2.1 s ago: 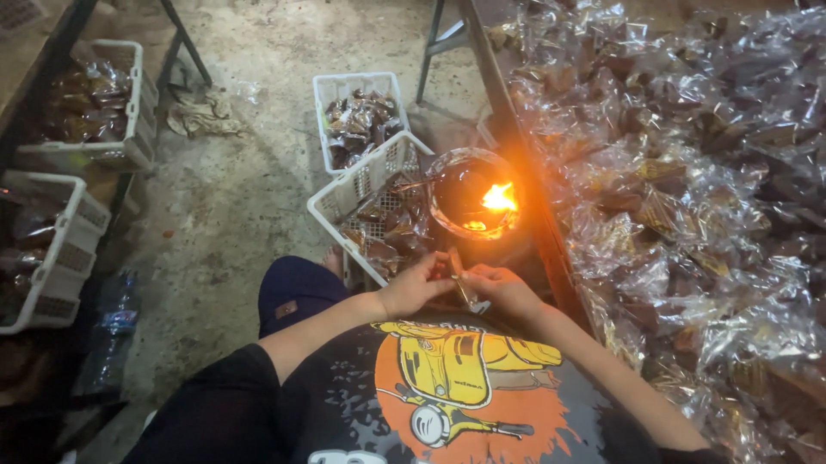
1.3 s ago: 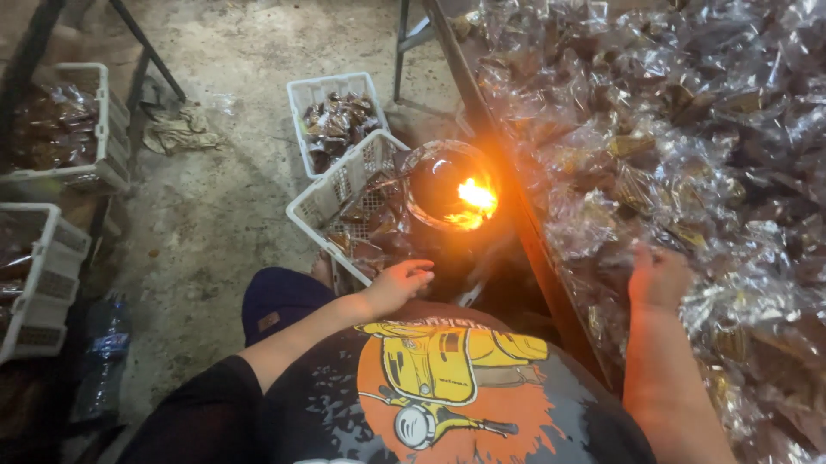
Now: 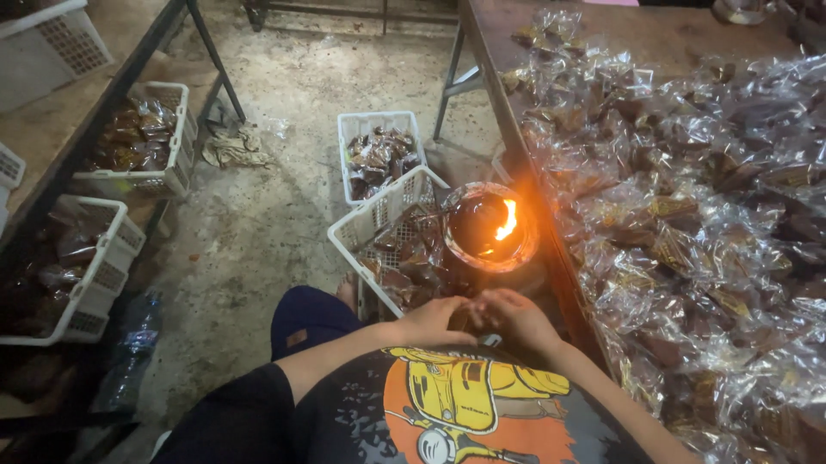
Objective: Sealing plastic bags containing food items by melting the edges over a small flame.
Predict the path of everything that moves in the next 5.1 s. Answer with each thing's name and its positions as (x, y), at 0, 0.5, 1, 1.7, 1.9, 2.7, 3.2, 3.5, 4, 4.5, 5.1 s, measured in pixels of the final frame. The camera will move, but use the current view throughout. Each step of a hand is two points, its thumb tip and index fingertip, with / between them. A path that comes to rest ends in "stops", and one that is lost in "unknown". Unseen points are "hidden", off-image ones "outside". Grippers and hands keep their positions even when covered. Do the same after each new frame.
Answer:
clear plastic bag of brown food: (470, 318) (489, 284) (507, 253) (472, 314) (456, 295) hidden hidden hidden hidden hidden hidden
clear plastic bag of brown food: hidden hidden hidden hidden hidden hidden (793, 311) (619, 278) (472, 299) (473, 288) (469, 303)
left hand: (479, 344)/(477, 302) (465, 304)/(471, 294) (442, 286)/(451, 281) (468, 320)/(465, 298) (455, 294)/(441, 280) (455, 300)/(459, 296) (453, 299)/(458, 293) (467, 300)/(472, 285) (459, 286)/(464, 275) (461, 293)/(457, 278) (466, 298)/(458, 287)
right hand: (481, 293)/(483, 300) (451, 322)/(454, 316) (498, 266)/(502, 260) (478, 315)/(480, 330) (536, 297)/(537, 295) (693, 292)/(723, 280) (795, 296)/(790, 295) (659, 265)/(652, 266) (456, 316)/(464, 295) (506, 281)/(516, 263) (476, 292)/(480, 304)

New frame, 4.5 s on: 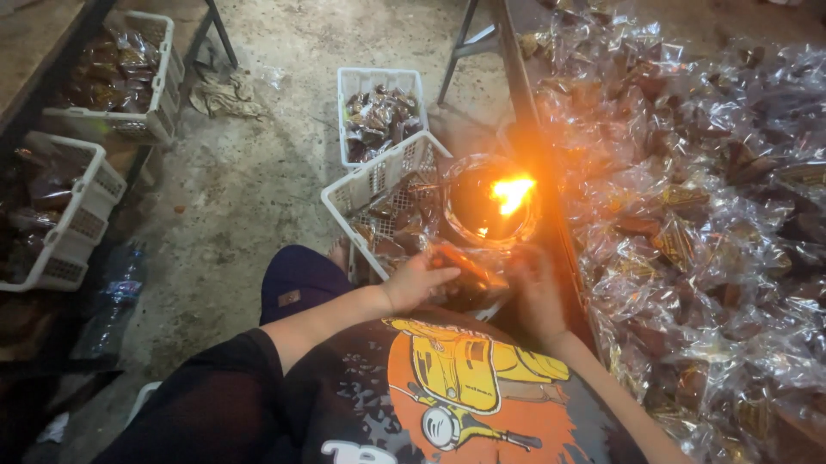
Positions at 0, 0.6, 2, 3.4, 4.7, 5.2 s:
clear plastic bag of brown food: hidden hidden hidden (527, 271) (473, 278) (497, 251)
left hand: (457, 274)/(454, 257) (462, 279)/(455, 267) (471, 275)/(467, 269) (475, 274)/(478, 273) (484, 306)/(479, 282) (460, 258)/(459, 237)
right hand: (505, 265)/(518, 248) (473, 274)/(475, 287) (469, 269)/(470, 286) (561, 255)/(592, 222) (475, 277)/(466, 284) (494, 253)/(496, 240)

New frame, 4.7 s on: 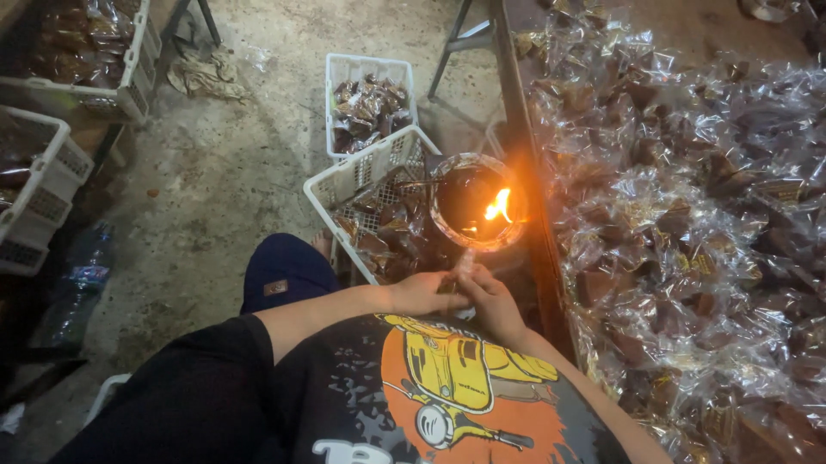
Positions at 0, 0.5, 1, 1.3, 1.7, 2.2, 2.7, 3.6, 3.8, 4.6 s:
clear plastic bag of brown food: (457, 278) (482, 251) (458, 272) (444, 281) hidden hidden hidden hidden hidden hidden
clear plastic bag of brown food: hidden hidden hidden hidden (601, 265) (524, 271) (447, 262) (452, 272) (449, 287) (461, 288)
left hand: (467, 307)/(463, 281) (445, 257)/(445, 235) (445, 274)/(445, 265) (446, 277)/(438, 253) (444, 280)/(440, 269) (461, 284)/(459, 251) (443, 268)/(433, 244) (447, 259)/(457, 258) (452, 274)/(447, 269) (466, 295)/(463, 268)
right hand: (459, 277)/(450, 284) (479, 252)/(481, 239) (463, 270)/(465, 280) (514, 267)/(510, 272) (578, 286)/(602, 272) (536, 266)/(549, 242) (497, 262)/(499, 261) (467, 283)/(472, 288) (452, 287)/(461, 264) (462, 263)/(461, 272)

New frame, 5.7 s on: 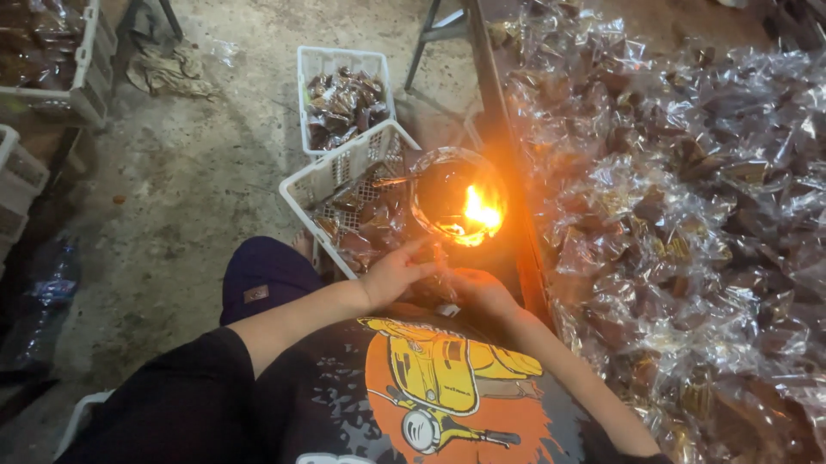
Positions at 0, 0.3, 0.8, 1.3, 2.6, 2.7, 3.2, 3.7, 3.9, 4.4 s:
clear plastic bag of brown food: (441, 268) (411, 267) hidden hidden hidden hidden hidden hidden hidden hidden
clear plastic bag of brown food: hidden (567, 235) (522, 249) (445, 274) (455, 285) (444, 283) (444, 278) (435, 271) (464, 256) (447, 268)
left hand: (439, 265)/(436, 232) (422, 268)/(402, 247) (431, 241)/(446, 261) (440, 267)/(439, 246) (442, 277)/(436, 276) (438, 266)/(432, 267) (451, 299)/(446, 280) (432, 252)/(440, 242) (424, 253)/(426, 238) (438, 275)/(431, 278)
right hand: (428, 271)/(428, 282) (550, 240)/(560, 236) (541, 255)/(536, 266) (463, 273)/(466, 271) (466, 269)/(470, 254) (460, 276)/(465, 270) (448, 277)/(445, 279) (426, 287)/(423, 287) (433, 252)/(430, 253) (446, 267)/(444, 267)

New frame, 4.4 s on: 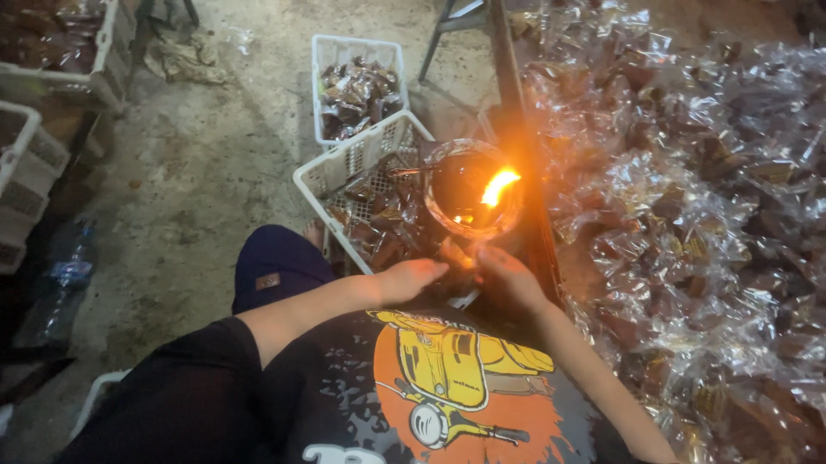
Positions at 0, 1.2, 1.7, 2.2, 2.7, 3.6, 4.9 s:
clear plastic bag of brown food: hidden (472, 257) (461, 274) (463, 286) (460, 280) (484, 239) hidden
left hand: (450, 266)/(442, 270) (459, 272)/(453, 233) (455, 263)/(452, 256) (457, 270)/(453, 268) (464, 301)/(459, 277) (438, 248)/(443, 237) (433, 265)/(434, 257)
right hand: (460, 257)/(457, 257) (536, 261)/(537, 262) (478, 264)/(472, 270) (470, 273)/(486, 241) (475, 265)/(474, 267) (487, 235)/(487, 234) (649, 302)/(671, 283)

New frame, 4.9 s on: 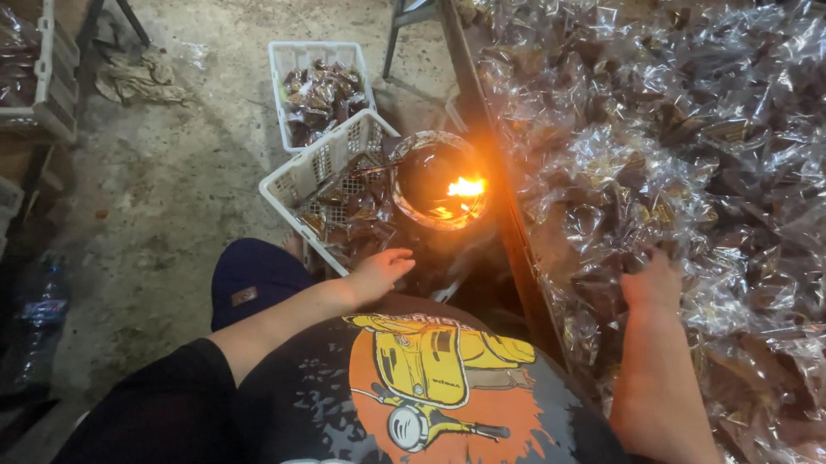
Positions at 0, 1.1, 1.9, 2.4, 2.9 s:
clear plastic bag of brown food: (645, 247) (630, 231) (431, 253) (435, 263) (426, 269)
left hand: (409, 261)/(410, 252) (412, 264)/(412, 254) (415, 245)/(411, 229) (412, 239)/(410, 245) (412, 242)/(412, 253)
right hand: (626, 272)/(644, 251) (643, 237)/(637, 239) (455, 255)/(457, 257) (470, 256)/(471, 253) (448, 256)/(440, 255)

